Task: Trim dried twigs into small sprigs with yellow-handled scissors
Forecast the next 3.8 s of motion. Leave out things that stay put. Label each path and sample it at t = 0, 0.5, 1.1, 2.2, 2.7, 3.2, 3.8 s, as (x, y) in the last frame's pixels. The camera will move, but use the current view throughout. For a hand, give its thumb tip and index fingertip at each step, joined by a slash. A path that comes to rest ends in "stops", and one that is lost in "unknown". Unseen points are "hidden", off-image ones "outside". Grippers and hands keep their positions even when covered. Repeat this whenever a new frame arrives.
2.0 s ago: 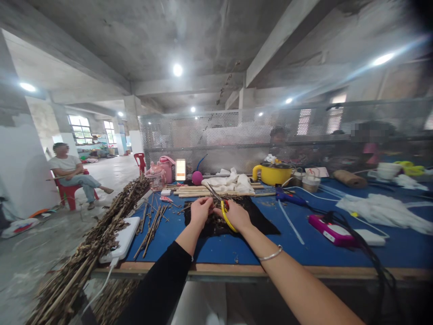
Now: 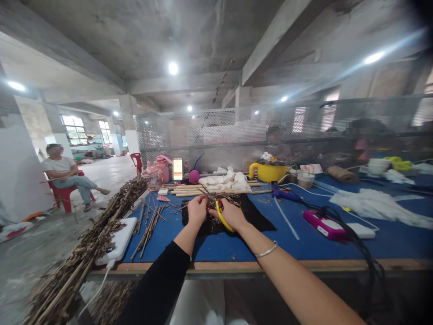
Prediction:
yellow-handled scissors: (217, 207) (217, 206) (217, 206) (216, 207) (218, 205) (229, 199) (232, 199)
left hand: (207, 197)/(210, 198) (208, 198)/(211, 196) (208, 198)/(211, 198) (206, 199)/(210, 200) (207, 200)/(209, 202) (184, 204)/(187, 197) (188, 202)/(191, 195)
right hand: (211, 211)/(219, 205) (211, 210)/(219, 205) (210, 210)/(220, 204) (210, 211)/(220, 206) (213, 209)/(224, 206) (222, 199)/(230, 196) (225, 195)/(230, 198)

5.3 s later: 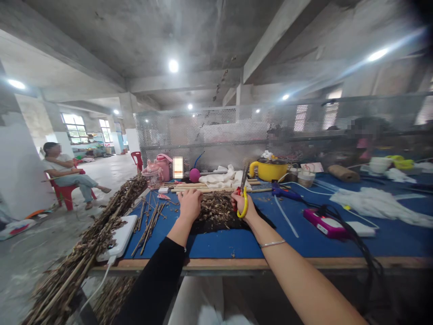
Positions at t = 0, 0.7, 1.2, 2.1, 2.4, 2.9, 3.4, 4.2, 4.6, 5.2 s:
yellow-handled scissors: (243, 195) (245, 192) (237, 196) (241, 193) (244, 192) (235, 194) (244, 193) (233, 194) stops
left hand: (201, 196)/(203, 196) (204, 195)/(206, 195) (200, 190)/(203, 188) (200, 190)/(205, 186) (207, 198)/(208, 198) (199, 187)/(201, 185) (215, 202)/(219, 201) (200, 187)/(201, 185) stops
right hand: (231, 194)/(234, 196) (233, 195)/(236, 193) (226, 197)/(230, 194) (229, 192)/(233, 192) (232, 193)/(235, 192) (222, 197)/(225, 196) (232, 189)/(236, 193) (220, 198)/(226, 195) stops

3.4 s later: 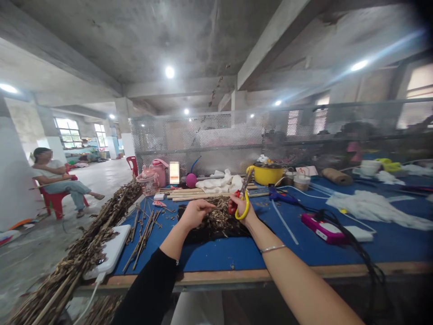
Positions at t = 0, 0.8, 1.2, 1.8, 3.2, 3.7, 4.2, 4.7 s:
yellow-handled scissors: (242, 199) (231, 200) (234, 199) (231, 199) (233, 201) (220, 208) stops
bunch of dried sprigs: (218, 218) (208, 216) (208, 216) (208, 216) (217, 218) (212, 217) stops
left hand: (212, 209)/(217, 208) (197, 194)/(198, 191) (198, 193)/(196, 188) (195, 194)/(197, 190) (211, 209)/(217, 201) (208, 202)/(210, 201) (200, 200)/(205, 202) (205, 200)/(208, 202)
right hand: (229, 195)/(234, 198) (217, 205)/(224, 202) (220, 203)/(227, 201) (220, 205)/(225, 202) (219, 205)/(224, 204) (213, 212)/(220, 208) (213, 211)/(219, 206) (211, 214)/(217, 208)

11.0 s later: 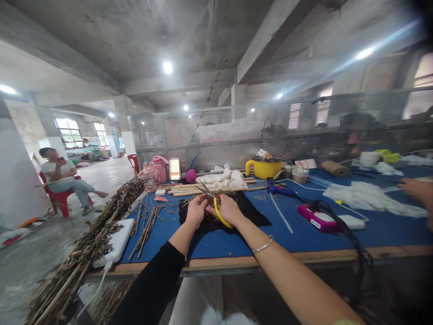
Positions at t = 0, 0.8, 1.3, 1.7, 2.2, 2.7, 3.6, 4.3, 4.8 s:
bunch of dried sprigs: (210, 205) (210, 205) (208, 209) (209, 214) (211, 207) stops
left hand: (210, 200)/(209, 195) (209, 199)/(209, 194) (202, 198)/(206, 194) (205, 200)/(197, 192) (209, 201)/(209, 200) stops
right hand: (208, 209)/(218, 201) (209, 207)/(217, 206) (210, 205)/(219, 206) (212, 196)/(217, 204) (208, 211)/(217, 202) stops

